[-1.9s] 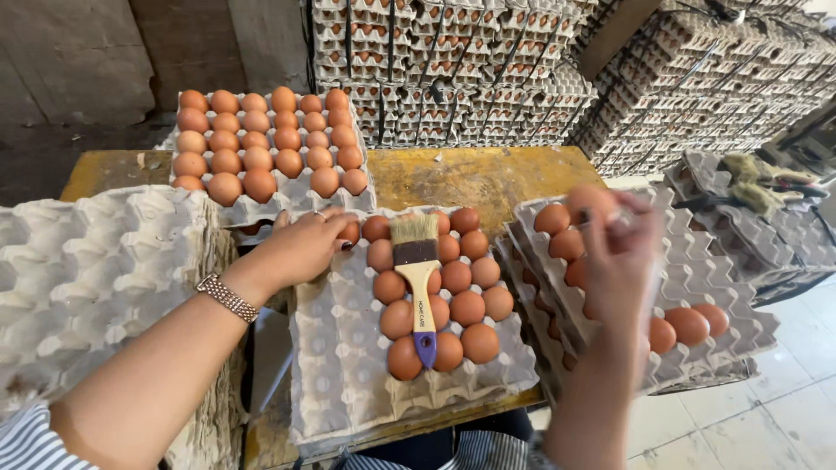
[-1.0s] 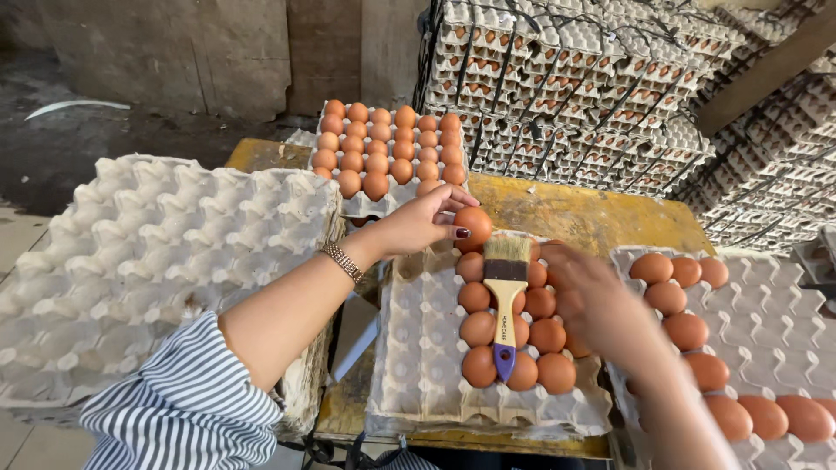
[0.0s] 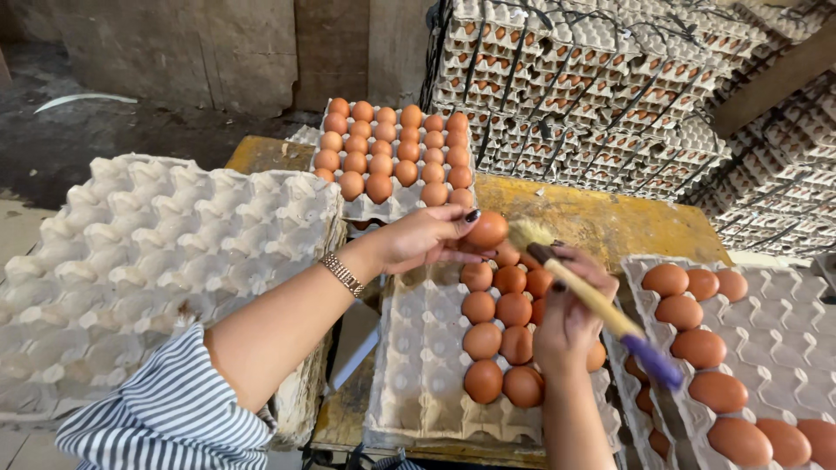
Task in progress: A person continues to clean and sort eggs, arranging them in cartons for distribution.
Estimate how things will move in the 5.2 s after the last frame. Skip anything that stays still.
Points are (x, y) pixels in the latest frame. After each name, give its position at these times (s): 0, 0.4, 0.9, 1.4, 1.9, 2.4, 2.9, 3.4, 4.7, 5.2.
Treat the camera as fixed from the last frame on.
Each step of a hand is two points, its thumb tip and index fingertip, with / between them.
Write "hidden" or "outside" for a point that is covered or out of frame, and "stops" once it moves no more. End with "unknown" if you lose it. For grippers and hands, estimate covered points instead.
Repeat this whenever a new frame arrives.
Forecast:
paintbrush with purple-tipped wooden handle: (588, 295) (576, 303) (541, 324) (546, 305) (560, 296) (566, 294) (458, 330) stops
brown egg: (485, 231) (477, 234) (484, 236) (470, 235) (475, 242) (474, 239) (455, 206) (503, 267) hidden (768, 286)
left hand: (477, 220)/(490, 220) (473, 216)/(481, 229) (482, 224)/(481, 237) (468, 209)/(480, 237) (476, 219)/(477, 239) (478, 225)/(470, 222) (462, 198)/(453, 182) (500, 288)/(519, 207) (478, 273)/(476, 249) (471, 255)/(470, 231)
right hand: (561, 272)/(569, 270) (543, 276)/(562, 278) (506, 293)/(534, 290) (518, 286)/(533, 285) (530, 274)/(554, 275) (538, 271)/(557, 272) (490, 307)/(465, 286) (492, 279)/(522, 247) (716, 280)/(712, 240) (477, 248)/(470, 234)

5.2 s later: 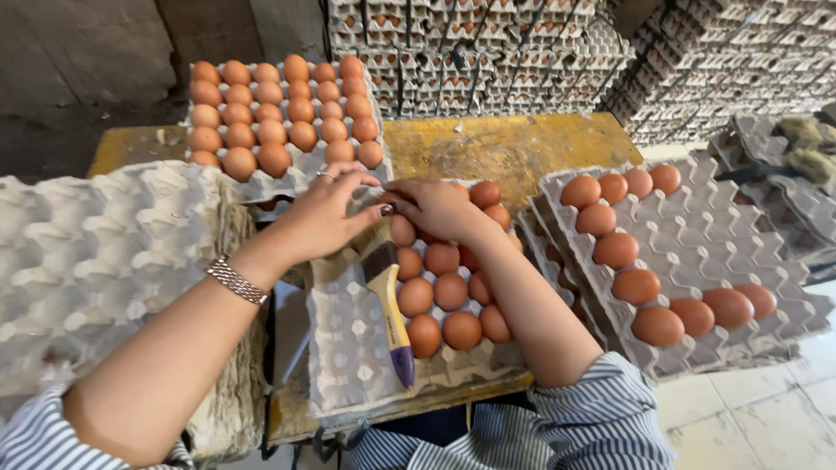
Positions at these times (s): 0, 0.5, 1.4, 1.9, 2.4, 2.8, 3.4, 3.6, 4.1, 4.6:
paintbrush with purple-tipped wooden handle: (387, 295) (387, 295) (420, 193) (491, 166) (507, 173) (506, 170) (497, 167) (511, 165) (501, 192) (499, 163)
brown egg: (390, 199) (383, 194) (355, 160) (376, 181) (380, 187) (381, 193) (385, 202) (389, 201) (376, 179) (372, 168)
left hand: (385, 211)/(380, 185) (401, 217)/(406, 154) (372, 175)/(346, 130) (393, 208)/(377, 153) (393, 215)/(377, 163) (397, 226)/(383, 167) (401, 234)/(386, 178) (402, 234)/(388, 176) (374, 156)/(384, 168) (363, 143)/(386, 170)
right hand: (393, 202)/(384, 188) (399, 182)/(388, 172) (420, 204)/(409, 193) (430, 183)/(454, 168) (443, 174)/(464, 167) (446, 174)/(463, 166) (437, 176)/(458, 167) (446, 170)/(467, 161) (437, 195)/(467, 149) (451, 171)/(459, 155)

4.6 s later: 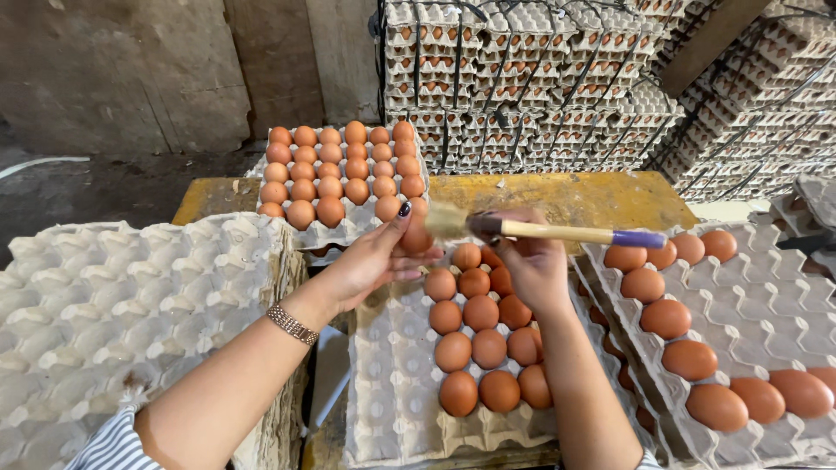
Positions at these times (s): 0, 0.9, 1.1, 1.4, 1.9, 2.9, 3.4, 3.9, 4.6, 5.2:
paintbrush with purple-tipped wooden handle: (538, 230) (524, 243) (508, 247) (517, 243) (422, 338) (427, 349) stops
brown egg: (417, 228) (408, 224) (409, 228) (410, 225) (394, 214) outside (767, 245) (759, 245) (747, 244) (747, 244)
left hand: (410, 208)/(430, 230) (408, 204)/(423, 227) (409, 206)/(420, 225) (406, 203)/(418, 224) (421, 217)/(400, 188) (419, 242)/(409, 194) unknown
right hand: (490, 234)/(499, 220) (487, 231)/(479, 227) (473, 245)/(465, 234) (482, 242)/(475, 232) (450, 302)/(413, 293) (794, 225)/outside (742, 248)/(750, 223) (733, 241)/(730, 208) (573, 393)/(578, 360) (525, 408)/(542, 371)

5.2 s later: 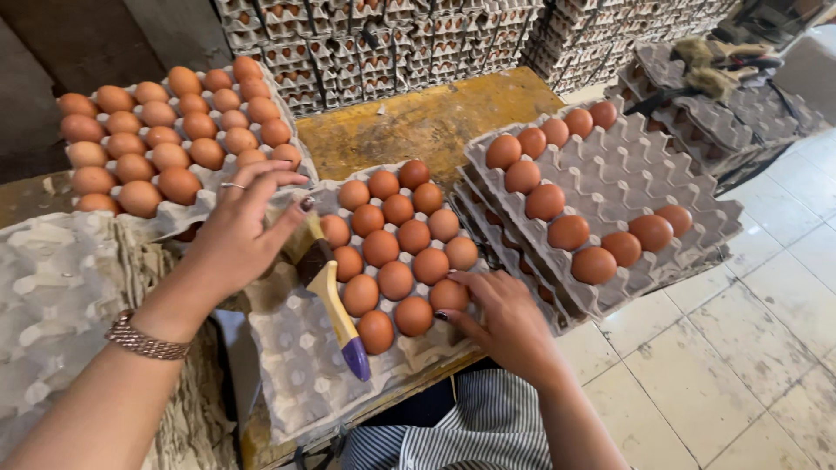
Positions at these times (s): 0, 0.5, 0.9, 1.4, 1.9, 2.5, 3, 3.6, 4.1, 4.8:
paintbrush with purple-tipped wooden handle: (328, 290) (328, 290) (329, 292) (392, 153) (427, 180) (442, 178) (421, 223) (439, 229) (422, 215) (419, 192)
brown egg: (448, 298) (363, 249) (307, 190) (274, 167) (325, 217) (310, 213) (304, 215) (305, 209) (302, 216) (283, 194)
left hand: (303, 207)/(307, 183) (361, 286)/(372, 213) (329, 225)/(310, 153) (297, 197)/(261, 136) (333, 254)/(314, 195) (318, 230)/(318, 181) (301, 193)/(329, 192) (301, 208)/(323, 183) (299, 213)/(320, 188) (281, 185)/(290, 169)
right hand: (444, 316)/(452, 278) (392, 233)/(376, 215) (351, 261)/(318, 237) (379, 175)/(390, 176) (382, 181)/(412, 176) (394, 177)/(419, 162) (364, 225)/(380, 199) (386, 224)/(414, 200) (379, 222)/(394, 193) (375, 196)/(384, 178)

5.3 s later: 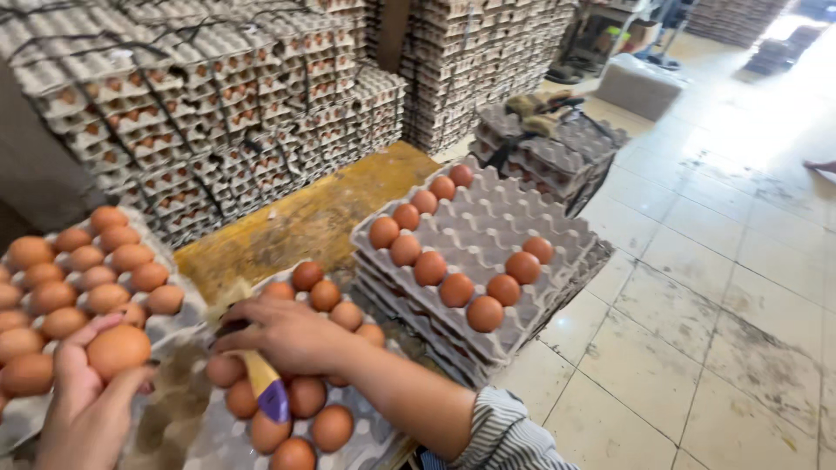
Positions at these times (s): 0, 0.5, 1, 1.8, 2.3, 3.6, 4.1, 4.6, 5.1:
paintbrush with purple-tipped wooden handle: (255, 359) (272, 370) (271, 375) (270, 363) (270, 363) (270, 363) (270, 363) (270, 363) (273, 350)
brown egg: (119, 354) (230, 365) (214, 379) (574, 211) (565, 233) (551, 236) stops
left hand: (149, 367)/(113, 313) (232, 399)/(202, 356) (236, 383)/(210, 348) (228, 395)/(199, 333) (212, 393)/(185, 331) (239, 410)/(244, 357) (230, 397)/(234, 377) (232, 400)/(237, 373) (246, 402)/(244, 377)
right hand: (220, 342)/(218, 343) (257, 346)/(228, 327) (273, 337)/(228, 325) (552, 231)/(566, 197) (557, 247)/(561, 217) (631, 446)/outside (368, 424)/(355, 394) (314, 456)/(321, 408) (326, 413)/(308, 392)

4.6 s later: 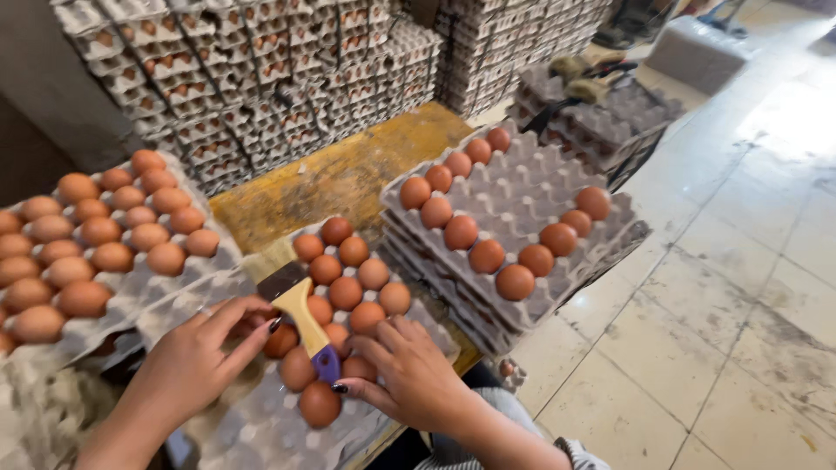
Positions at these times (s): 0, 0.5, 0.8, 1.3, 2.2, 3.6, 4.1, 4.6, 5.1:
paintbrush with purple-tipped wooden handle: (297, 307) (303, 292) (391, 294) (416, 361) (410, 359) (334, 289) stops
brown egg: (320, 403) (320, 403) (320, 403) (316, 401) (277, 326) (300, 322) (521, 115) (508, 126) (489, 145)
brown egg: hidden (243, 314) (243, 314) (243, 314) (243, 314) (243, 314) (243, 314) (213, 326) (202, 339)
left hand: (262, 334)/(267, 310) (275, 338)/(274, 315) (304, 418)/(308, 372) (313, 418)/(309, 380) (291, 350)/(276, 273) (302, 356)/(286, 287) (247, 314)/(253, 287) (243, 314)/(237, 303) (250, 317)/(253, 279)
right hand: (338, 393)/(346, 351) (351, 356)/(335, 334) (408, 319)/(415, 300) (367, 360)/(381, 363) (360, 348)/(373, 352) (328, 327)/(317, 281) (523, 102)/(533, 104) (494, 119)/(500, 100) (338, 303)/(295, 287)

